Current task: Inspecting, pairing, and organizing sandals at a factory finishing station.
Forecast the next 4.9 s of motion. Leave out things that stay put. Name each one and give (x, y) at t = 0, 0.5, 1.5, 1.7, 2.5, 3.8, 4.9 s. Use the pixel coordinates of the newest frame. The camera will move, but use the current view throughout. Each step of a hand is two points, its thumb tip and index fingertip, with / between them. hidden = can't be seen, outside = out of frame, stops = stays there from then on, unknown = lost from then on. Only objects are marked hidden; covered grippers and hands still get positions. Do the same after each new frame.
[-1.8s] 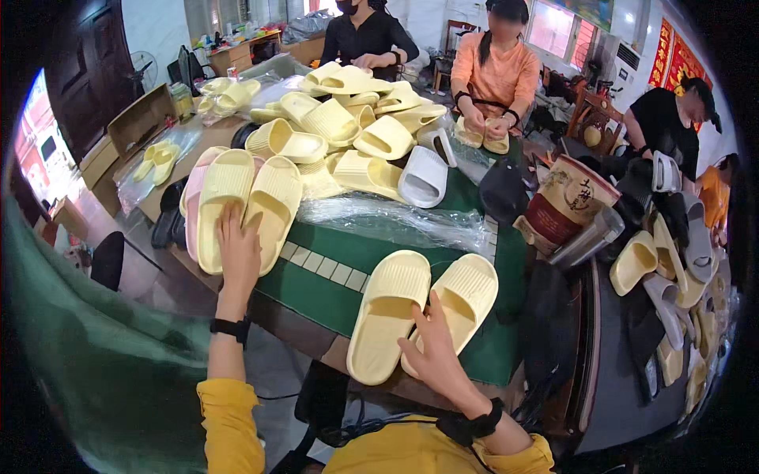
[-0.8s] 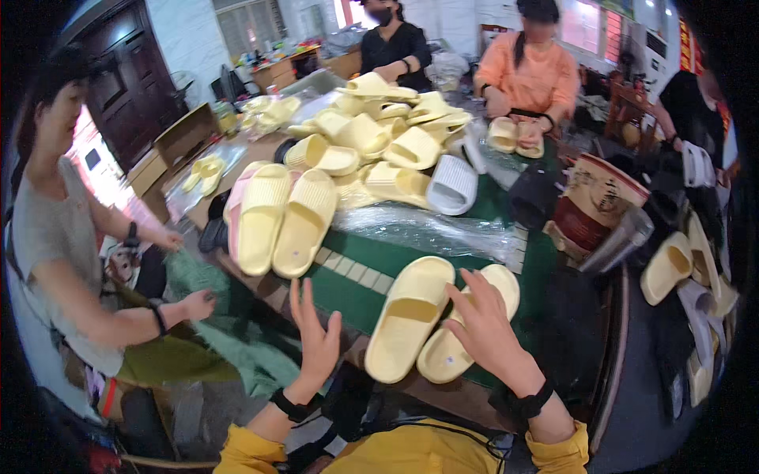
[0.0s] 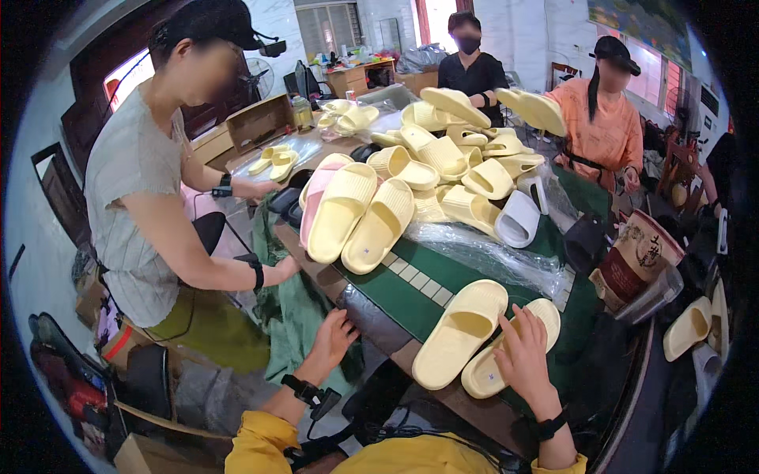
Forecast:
green woven sack: (296, 314) (296, 314) (280, 292) (279, 296) (259, 292) (256, 277) (232, 274)
left hand: (343, 312)/(343, 313) (348, 316)/(344, 316) (324, 336)/(324, 329) (336, 348)/(335, 341) (330, 346)/(329, 343) (353, 350)/(349, 341) (316, 379)/(312, 378)

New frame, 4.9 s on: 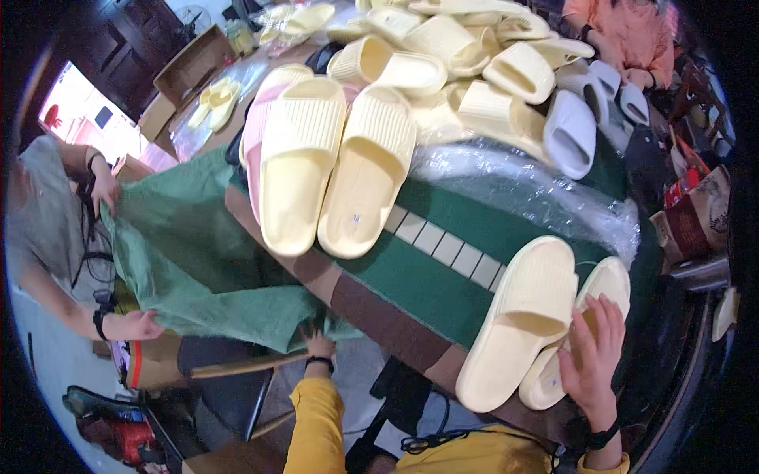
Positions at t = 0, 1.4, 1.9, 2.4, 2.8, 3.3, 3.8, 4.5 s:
pale yellow slide sandal, right foot: (578, 333) (576, 336) (580, 342) (547, 358) (566, 347) (572, 353) stops
green woven sack: (208, 255) (215, 342) (230, 368) stops
thin clear plastic tie: hidden hidden hidden hidden (613, 233) (613, 232) (647, 243) hidden
left hand: (333, 343)/(328, 342) (330, 412)/(327, 395) (513, 378)/(542, 346) (526, 370)/(538, 345) (545, 358)/(555, 339) (539, 280)/(550, 242) (528, 211)/(516, 175) unknown
right hand: (568, 353)/(578, 313) (564, 340)/(574, 313) (596, 360)/(602, 335) (644, 273)/(638, 264) (622, 246)/(623, 238) (621, 242)/(620, 241) (665, 255)/(664, 258) unknown

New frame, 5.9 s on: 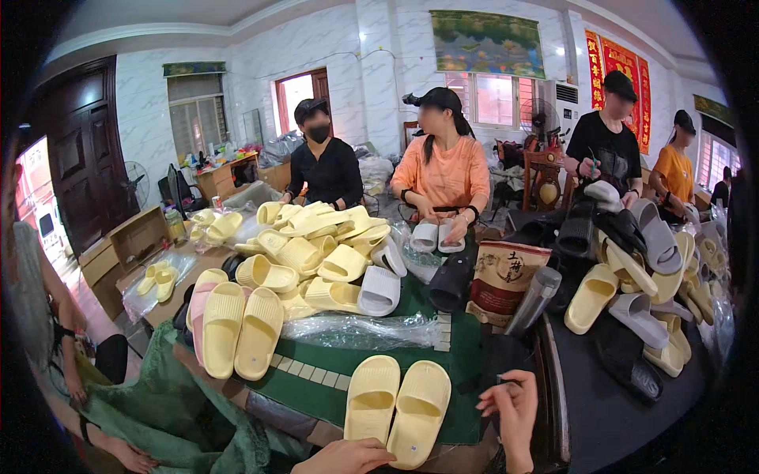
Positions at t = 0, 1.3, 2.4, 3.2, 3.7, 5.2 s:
pale yellow slide sandal, left foot: (371, 403) (370, 399) (371, 402) (372, 427) (373, 426) (393, 413)
pale yellow slide sandal, right foot: (420, 411) (418, 411) (419, 412) (423, 436) (425, 435) (427, 428)
thin clear plastic tie: (489, 397) (397, 436) (398, 398) (416, 412) (429, 375) (375, 370)
left hand: (386, 462)/(390, 458) (369, 457)/(376, 445) (396, 425)/(382, 402) (407, 444)/(390, 434) (408, 441)/(390, 433) (372, 375)/(374, 375)
right hand: (501, 385)/(506, 376) (422, 444)/(415, 432) (416, 431)/(411, 406) (441, 423)/(433, 410) (447, 371)/(442, 370) (381, 370)/(383, 371)

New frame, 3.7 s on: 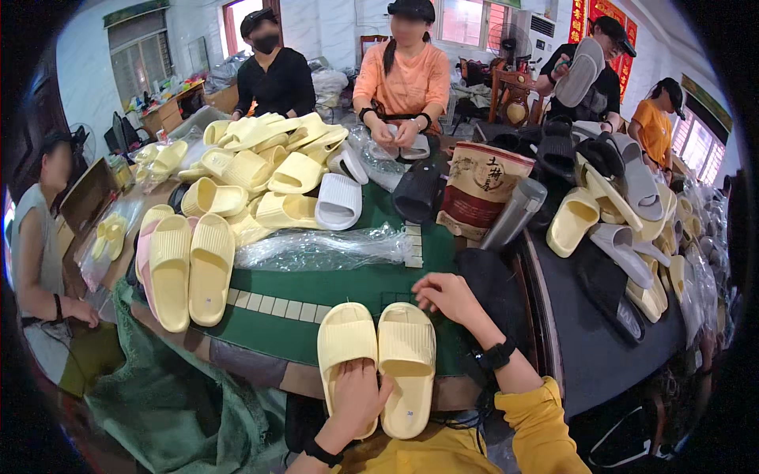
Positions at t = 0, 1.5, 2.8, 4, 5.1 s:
pale yellow slide sandal, left foot: (349, 361) (371, 348) (371, 348) (371, 348) (353, 362)
thin clear plastic tie: (403, 296) (343, 295) (364, 299) (366, 300) (395, 282)
left hand: (389, 376)/(367, 366) (339, 301)/(342, 301) (358, 306)/(360, 305) (362, 306)/(362, 303) (358, 338)/(354, 317)
right hand: (422, 291)/(416, 290) (349, 294)/(351, 295) (371, 297)/(368, 294) (369, 304)/(372, 301) (413, 271)/(413, 271)

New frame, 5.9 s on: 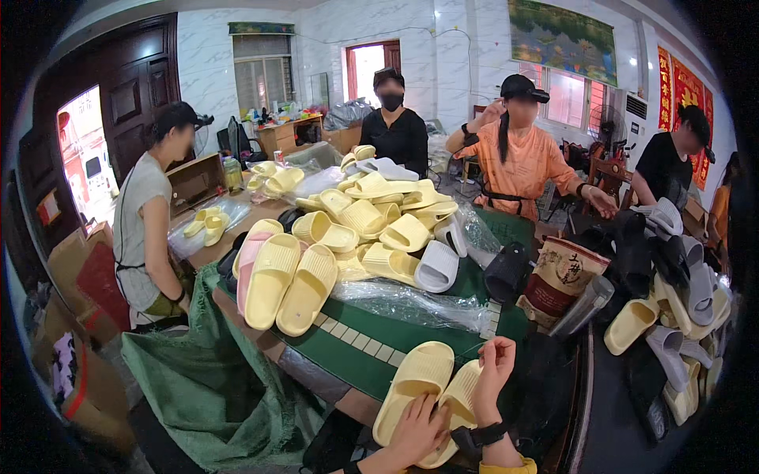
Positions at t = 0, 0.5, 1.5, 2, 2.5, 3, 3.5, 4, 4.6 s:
pale yellow slide sandal, left foot: (414, 390) (354, 332) (296, 293) (298, 284) (302, 293) stops
pale yellow slide sandal, right foot: (457, 410) (406, 351) (335, 320) stops
black slide sandal with glossy insole: (648, 389) (648, 389) (648, 389) (648, 389) (649, 395) (637, 411) (618, 431) (631, 417) (630, 417)
left hand: (448, 431)/(446, 403) (389, 372)/(384, 354) (325, 333)/(319, 314) (308, 327)/(312, 315) (387, 382)/(389, 376) (391, 389)/(395, 382) stops
right hand: (490, 342)/(492, 344) (492, 339)/(491, 332) (570, 417)/(564, 419) unknown

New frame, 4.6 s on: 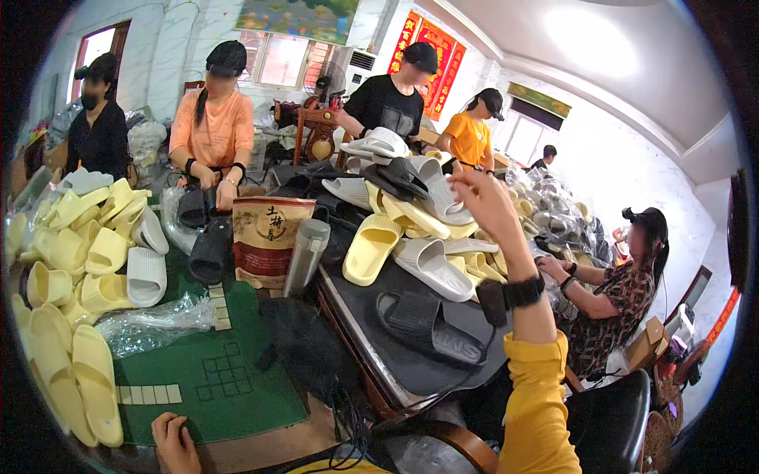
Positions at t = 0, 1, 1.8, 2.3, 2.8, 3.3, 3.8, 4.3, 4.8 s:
black slide sandal, left foot: (404, 177) (443, 184) (261, 377) (203, 422) (197, 409) (185, 450) (190, 420) stops
black slide sandal, right foot: (390, 186) (406, 172) (217, 297) (189, 364) (209, 362) (254, 423) (236, 412) stops
thin clear plastic tie: hidden hidden hidden hidden hidden hidden hidden (224, 323) (248, 305)
left hand: (183, 429)/(181, 419) (187, 437)/(184, 426) (185, 426)/(177, 412) (192, 434)/(168, 410) (216, 471)/(203, 436) (194, 463)/(172, 440) (220, 430)/(192, 403) (241, 434)/(212, 421) (244, 437)/(216, 424)
right hand: (457, 186)/(455, 183) (473, 212)/(457, 202) (282, 446)/(277, 414) (225, 410)/(214, 398) (211, 363)/(204, 315) (253, 413)/(223, 373) (230, 405)/(213, 360) (239, 329)/(241, 322) (268, 295)/(267, 299)

